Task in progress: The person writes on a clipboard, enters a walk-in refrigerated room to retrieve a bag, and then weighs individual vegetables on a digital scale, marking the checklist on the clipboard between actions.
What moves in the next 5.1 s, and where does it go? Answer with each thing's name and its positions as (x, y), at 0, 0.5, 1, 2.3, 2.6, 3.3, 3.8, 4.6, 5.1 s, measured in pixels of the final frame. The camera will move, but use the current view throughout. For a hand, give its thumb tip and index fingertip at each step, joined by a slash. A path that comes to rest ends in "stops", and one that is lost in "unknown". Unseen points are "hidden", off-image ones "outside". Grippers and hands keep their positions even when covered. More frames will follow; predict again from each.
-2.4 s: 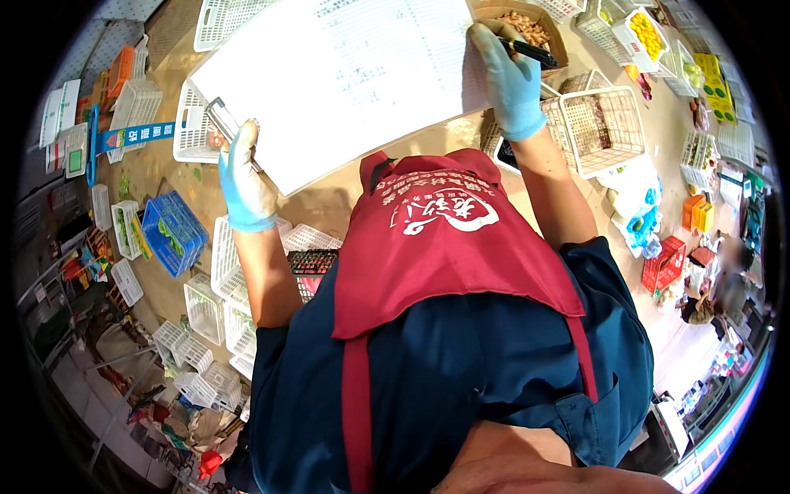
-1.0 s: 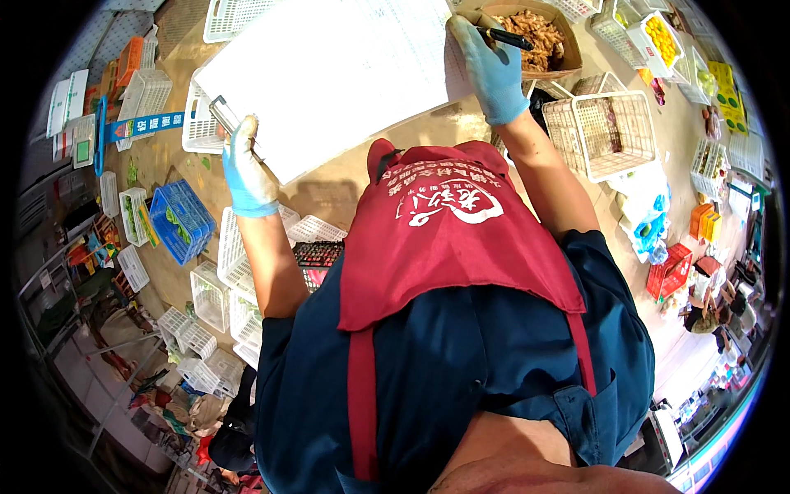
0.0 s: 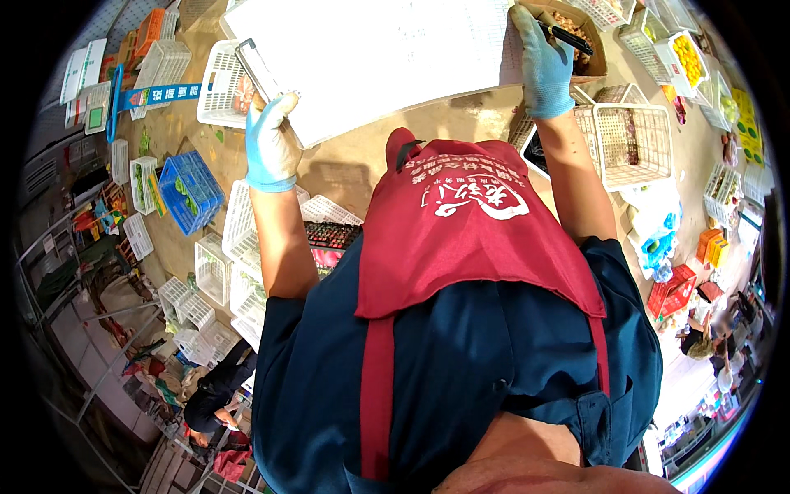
clipboard with white checklist: (377, 49) (367, 38) (363, 40) (362, 43) (362, 39) (362, 45) (362, 46) (317, 56) (280, 63)
black pen: (567, 37) (558, 37) (551, 31) (549, 34) (548, 30) (552, 25) (554, 30) (503, 17) outside
left hand: (289, 97)/(279, 66) (276, 91)/(277, 70) (276, 89)/(278, 68) (277, 94)/(275, 70) (276, 93)/(273, 70) (282, 98)/(274, 72) (282, 104)/(273, 72) (254, 118)/(245, 90) (232, 129)/(223, 105)
right hand: (519, 14)/(516, 10) (508, 12)/(506, 10) (504, 9)/(501, 10) (500, 12)/(498, 14) (500, 8)/(499, 13) (504, 5)/(499, 3) (505, 8)/(498, 5) (451, 3)/(448, 6) outside

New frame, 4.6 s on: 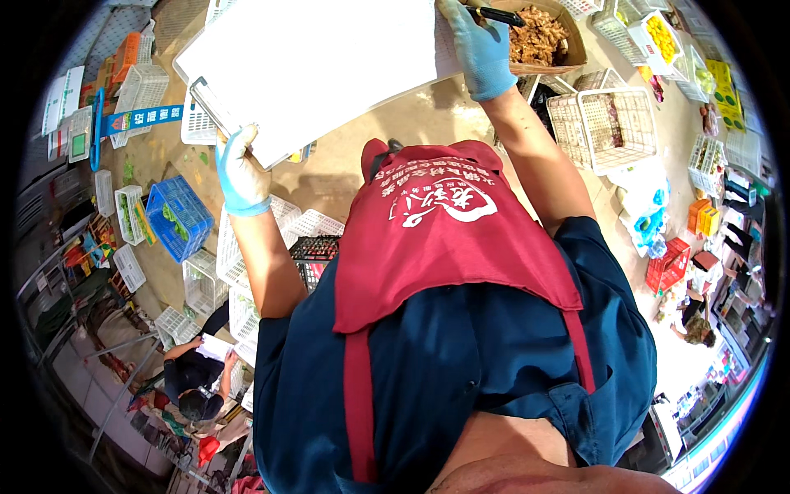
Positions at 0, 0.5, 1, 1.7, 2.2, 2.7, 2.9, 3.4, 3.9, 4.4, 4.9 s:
clipboard with white checklist: (315, 59) (274, 69) (245, 68) (223, 81) (224, 105) (224, 141) (248, 193) (276, 265) (295, 257) (253, 238) (251, 247)
black pen: (497, 15) outside outside outside outside (266, 8) (285, 38) (333, 35) (275, 61) (236, 69) (213, 105)
left hand: (250, 127)/(238, 100) (225, 142)/(213, 118) (212, 150)/(203, 131) (211, 176)/(213, 165) (215, 193)/(210, 184) (224, 233)/(223, 219) (252, 285)/(250, 270) (293, 324)/(293, 309) (324, 311)/(319, 306) (283, 299)/(286, 291) (280, 302)/(282, 294)
right hand: (446, 3)/(443, 6) outside outside outside (243, 9)/(242, 12) (240, 42)/(240, 45) (261, 55)/(264, 64) (311, 48)/(318, 59) (256, 73)/(272, 84) (223, 87)/(241, 93) (206, 127)/(222, 130)

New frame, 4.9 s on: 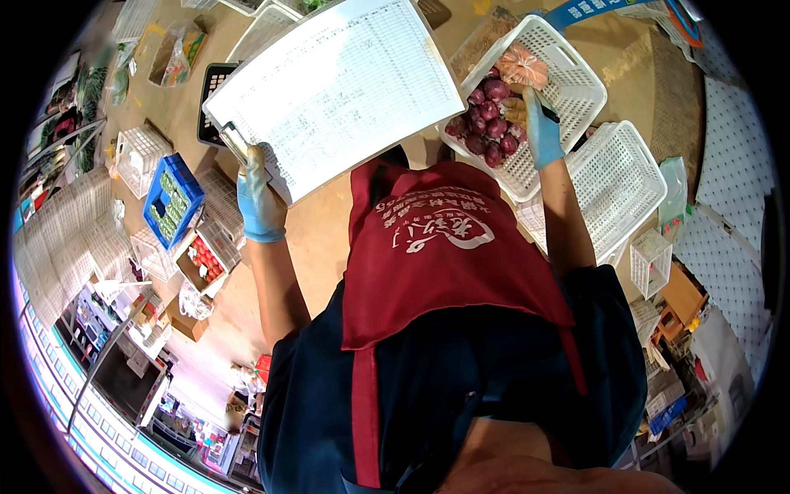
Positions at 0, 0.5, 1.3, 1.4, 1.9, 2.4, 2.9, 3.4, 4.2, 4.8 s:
clipboard with white checklist: (336, 96) (321, 25) outside outside outside outside outside hidden outside (713, 60)
black pen: (546, 111) (534, 82) (570, 49) (583, 30) (641, 5) outside outside outside (659, 4) (725, 120)
left hand: (252, 149)/(264, 131) (232, 57)/(246, 46) outside outside outside unknown
right hand: (529, 87)/(511, 90) (515, 55)/(506, 54) (563, 27)/(560, 20) (580, 11)/(582, 5) outside outside unknown

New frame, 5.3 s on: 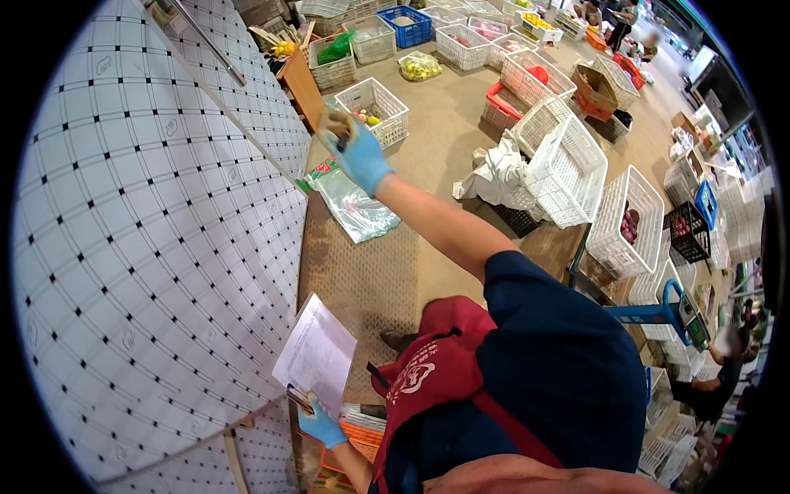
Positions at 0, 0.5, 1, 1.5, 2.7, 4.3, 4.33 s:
clipboard with white checklist: (316, 353) (255, 298) (246, 292) (261, 292) (249, 299) (248, 267) (248, 263)
black pen: (342, 136) (222, 53) (225, 56) (194, 86) (151, 265) (221, 217) (227, 208)
patterned cold room door with metal handle: (154, 241) (142, 193) (140, 197) (129, 201) (130, 343) (147, 346) (147, 346)
left hand: (309, 393)/(311, 398) (247, 325)/(245, 343) (233, 319)/(231, 336) (248, 319)/(244, 333) (245, 310)/(243, 321) (244, 280)/(242, 289) (243, 277)/(241, 286)
right hand: (322, 137)/(333, 120) (205, 57)/(231, 41) (208, 60)/(223, 59) (176, 88)/(189, 88) (148, 272)/(148, 264) (217, 222)/(217, 222) (221, 214)/(220, 214)

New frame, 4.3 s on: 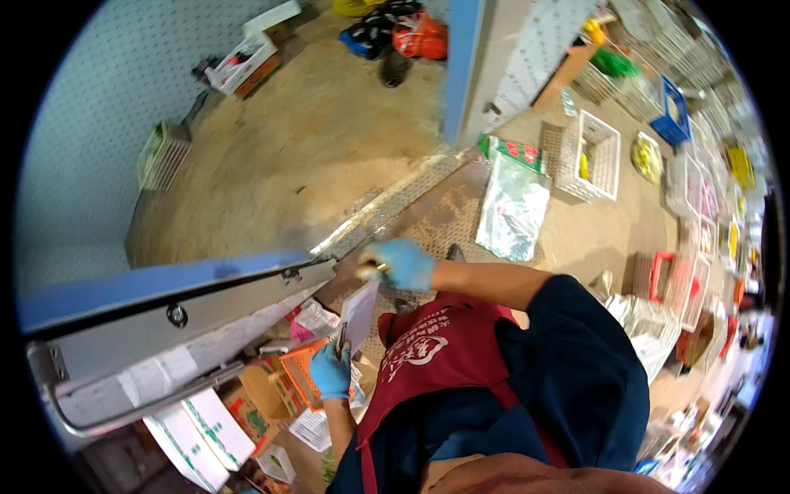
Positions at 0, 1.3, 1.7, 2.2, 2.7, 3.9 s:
clipboard with white checklist: (358, 316) (364, 203) (368, 153) (362, 94) (378, 122) (590, 374)
left hand: (347, 345)/(338, 345) (325, 253)/(351, 242) (323, 233)/(345, 232) (308, 209)/(319, 208) (298, 214)/(316, 218) (591, 292)/(585, 289)
right hand: (365, 275)/(362, 265) (393, 213)/(385, 192) (390, 175)/(380, 172) (409, 128)/(404, 149) (395, 139)/(395, 156) (558, 396)/(556, 382)

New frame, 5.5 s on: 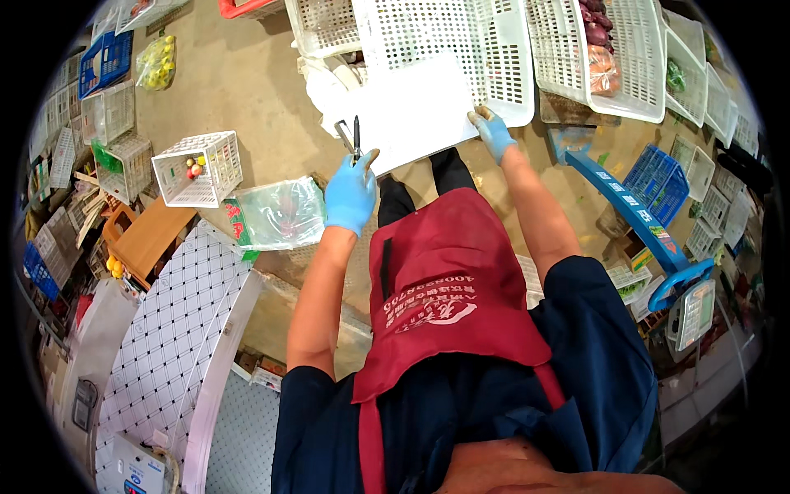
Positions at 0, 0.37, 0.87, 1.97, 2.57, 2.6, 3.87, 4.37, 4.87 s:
clipboard with white checklist: (407, 114) (489, 63) (442, 34) (442, 34) hidden hidden hidden hidden hidden
black pen: (357, 138) (385, 122) (402, 69) hidden hidden hidden hidden hidden hidden
left hand: (371, 169)/(378, 150) (402, 159)/(410, 133) (433, 97)/(426, 92) (399, 288)/(401, 281) (435, 314)/(437, 314) (434, 313)/(437, 313) (307, 369)/(309, 365) (257, 362)/(260, 359) (232, 319)/(241, 319)
right hand: (467, 114)/(472, 109) (531, 111)/(526, 106) (454, 85)/(451, 88) (449, 143)/(450, 136) (380, 187)/(386, 182) (371, 187)/(377, 183) (237, 301)/(243, 302) (198, 305)/(200, 295) (189, 293)/(189, 283)

